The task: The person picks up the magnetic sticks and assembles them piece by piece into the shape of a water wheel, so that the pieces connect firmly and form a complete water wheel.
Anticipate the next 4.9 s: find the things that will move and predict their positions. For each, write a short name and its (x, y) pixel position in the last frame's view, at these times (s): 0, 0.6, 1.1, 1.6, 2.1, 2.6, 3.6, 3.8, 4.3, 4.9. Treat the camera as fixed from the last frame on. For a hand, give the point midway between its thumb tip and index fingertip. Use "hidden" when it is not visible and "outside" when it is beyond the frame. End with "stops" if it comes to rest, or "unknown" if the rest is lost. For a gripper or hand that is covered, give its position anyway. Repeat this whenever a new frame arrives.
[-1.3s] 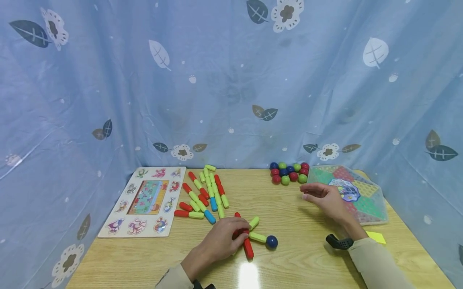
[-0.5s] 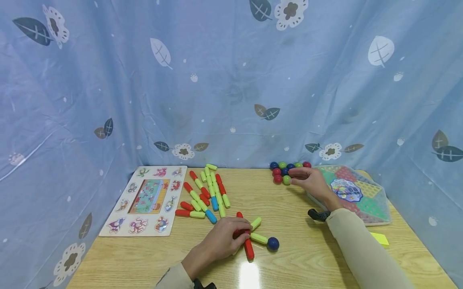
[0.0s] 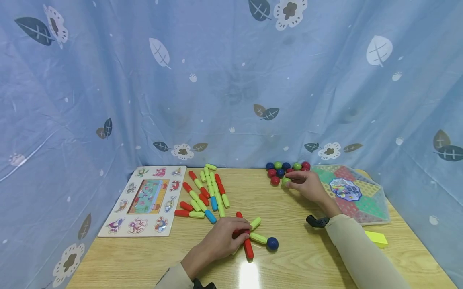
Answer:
green magnetic ball: (286, 182) (269, 212) (266, 219) (270, 235) (271, 236) (270, 247) (269, 248) (269, 248) (267, 254) (260, 261)
red magnetic ball: (275, 181) (275, 181) (275, 181) (275, 181) (275, 181) (307, 194) (272, 213) (268, 212) (269, 216) (274, 223)
right hand: (287, 181) (271, 211) (268, 220) (274, 233) (305, 199) (305, 191) (269, 215) (265, 216) (266, 220) (270, 229)

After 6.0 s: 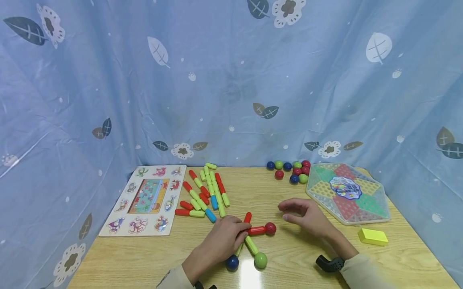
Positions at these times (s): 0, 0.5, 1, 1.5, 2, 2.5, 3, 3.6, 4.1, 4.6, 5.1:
green magnetic ball: (260, 260) (261, 260) (261, 260) (261, 260) (260, 269) (259, 270) (242, 269) (232, 266) (235, 267) stops
red magnetic ball: (271, 229) (271, 228) (271, 228) (270, 228) (276, 238) (276, 241) (272, 252) (266, 263) stops
green magnetic ball: (303, 178) (303, 178) (303, 177) (301, 179) (268, 209) (260, 213) (268, 220) (274, 233) stops
right hand: (284, 213) (312, 181) (305, 175) (304, 178) (271, 207) (263, 213) (271, 220) (281, 227) (312, 196) (310, 183) (302, 182)

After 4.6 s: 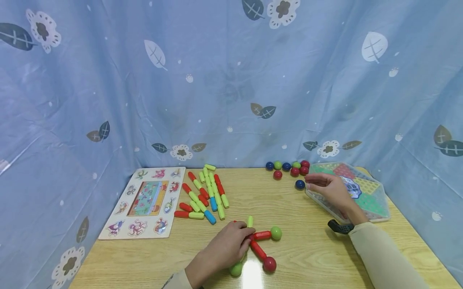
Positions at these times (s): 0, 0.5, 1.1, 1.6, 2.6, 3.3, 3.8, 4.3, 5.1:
red magnetic ball: (269, 264) (269, 263) (269, 264) (270, 266) (264, 270) (260, 276) (251, 275) stops
green magnetic ball: (276, 233) (276, 232) (276, 234) (277, 235) (278, 241) (281, 252) (277, 256) stops
blue magnetic ball: (300, 185) (296, 183) (270, 203) (256, 211) (262, 215) (267, 221) stops
right hand: (309, 182) (300, 182) (275, 201) (260, 211) (267, 215) (272, 220) (274, 221) (292, 192) (280, 173)

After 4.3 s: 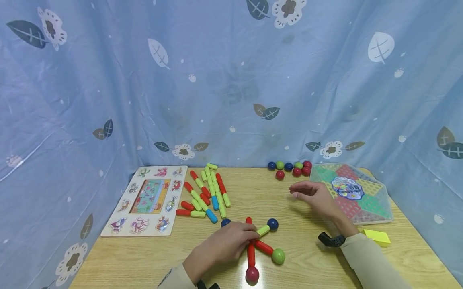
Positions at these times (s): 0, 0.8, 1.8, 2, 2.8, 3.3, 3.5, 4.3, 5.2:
magnetic stick-and-ball wheel assembly: (251, 240) (251, 240) (251, 239) (252, 241) (253, 241) (253, 241) (254, 242) (251, 248) (239, 255)
red magnetic ball: (252, 275) (252, 275) (251, 273) (250, 274) (248, 273) (247, 274) (250, 277) (251, 284) hidden
green magnetic ball: (278, 256) (278, 256) (278, 256) (278, 258) (277, 260) (277, 260) (279, 263) (279, 267) (266, 276)
blue magnetic ball: (273, 224) (272, 224) (273, 224) (275, 226) (276, 228) (277, 229) (277, 230) (274, 233) (264, 240)
red magnetic ball: (280, 175) (279, 174) (277, 201) (271, 205) (257, 210) (256, 210) (256, 212) (251, 220) (241, 225)
left hand: (256, 243) (256, 243) (258, 238) (259, 239) (259, 239) (260, 239) (261, 242) (258, 252) (246, 258)
right hand: (294, 192) (282, 173) (279, 201) (273, 206) (258, 209) (257, 211) (257, 212) (256, 212) (230, 199)

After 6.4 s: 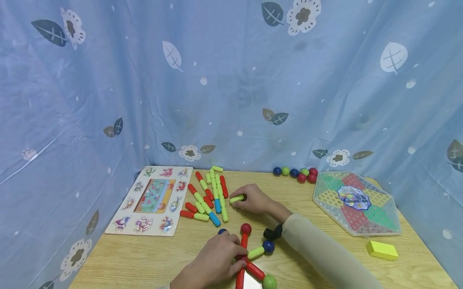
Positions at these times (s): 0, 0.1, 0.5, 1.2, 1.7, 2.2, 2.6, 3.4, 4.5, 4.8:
magnetic stick-and-ball wheel assembly: (242, 260) (243, 260) (247, 257) (256, 253) (256, 253) (260, 251) (260, 251) (261, 252) (267, 243) (267, 240)
green magnetic ball: hidden hidden hidden hidden (231, 275) (238, 277) (240, 277) (250, 286) (284, 276) (290, 267)
red magnetic ball: hidden hidden hidden (265, 288) (266, 288) (274, 287) (276, 286) (286, 281) (294, 244) (290, 233)
green magnetic ball: (269, 283) (270, 282) (276, 276) (286, 263) (286, 263) (290, 259) (292, 257) (290, 247) (277, 220) (271, 215)
blue magnetic ball: (268, 246) (269, 246) (271, 241) (274, 234) hidden hidden hidden hidden (250, 219) (246, 219)
yellow-green magnetic stick: (237, 199) (241, 199) (260, 207) (264, 220) (263, 222) (262, 225) (262, 225) (256, 227) (246, 228) (243, 229)
left hand: (250, 264) (250, 264) (255, 260) (261, 256) (248, 222) (252, 226) (251, 227) (250, 235) (251, 248) (253, 250)
right hand: (232, 203) (236, 202) (256, 210) (264, 220) (260, 224) (259, 227) (259, 226) (263, 221) (283, 225) (275, 230)

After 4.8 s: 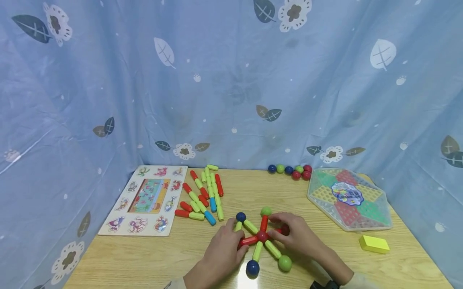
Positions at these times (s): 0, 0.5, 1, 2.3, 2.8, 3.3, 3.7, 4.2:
magnetic stick-and-ball wheel assembly: (262, 237) (257, 242) (248, 246) (247, 249) (249, 248) stops
green magnetic ball: (285, 263) (281, 268) (272, 272) (271, 275) (271, 277) stops
red magnetic ball: (284, 230) (278, 232) (272, 235) (272, 238) (275, 239) (278, 243) stops
green magnetic ball: (266, 212) (258, 216) (250, 218) (249, 221) (254, 221) hidden hidden hidden
blue magnetic ball: (241, 217) (233, 223) (225, 227) (224, 228) (227, 227) stops
yellow-green magnetic stick: (238, 227) (232, 234) (223, 237) (223, 239) (226, 237) stops
red magnetic stick: (221, 191) (221, 191) (221, 191) (227, 190) (236, 205) (243, 220) (242, 224) (243, 224)
left hand: (248, 247) (242, 256) (233, 260) (233, 262) (234, 259) stops
right hand: (269, 228) (262, 221) (240, 188) (227, 191) (237, 206) (243, 220) (242, 224) (242, 225)

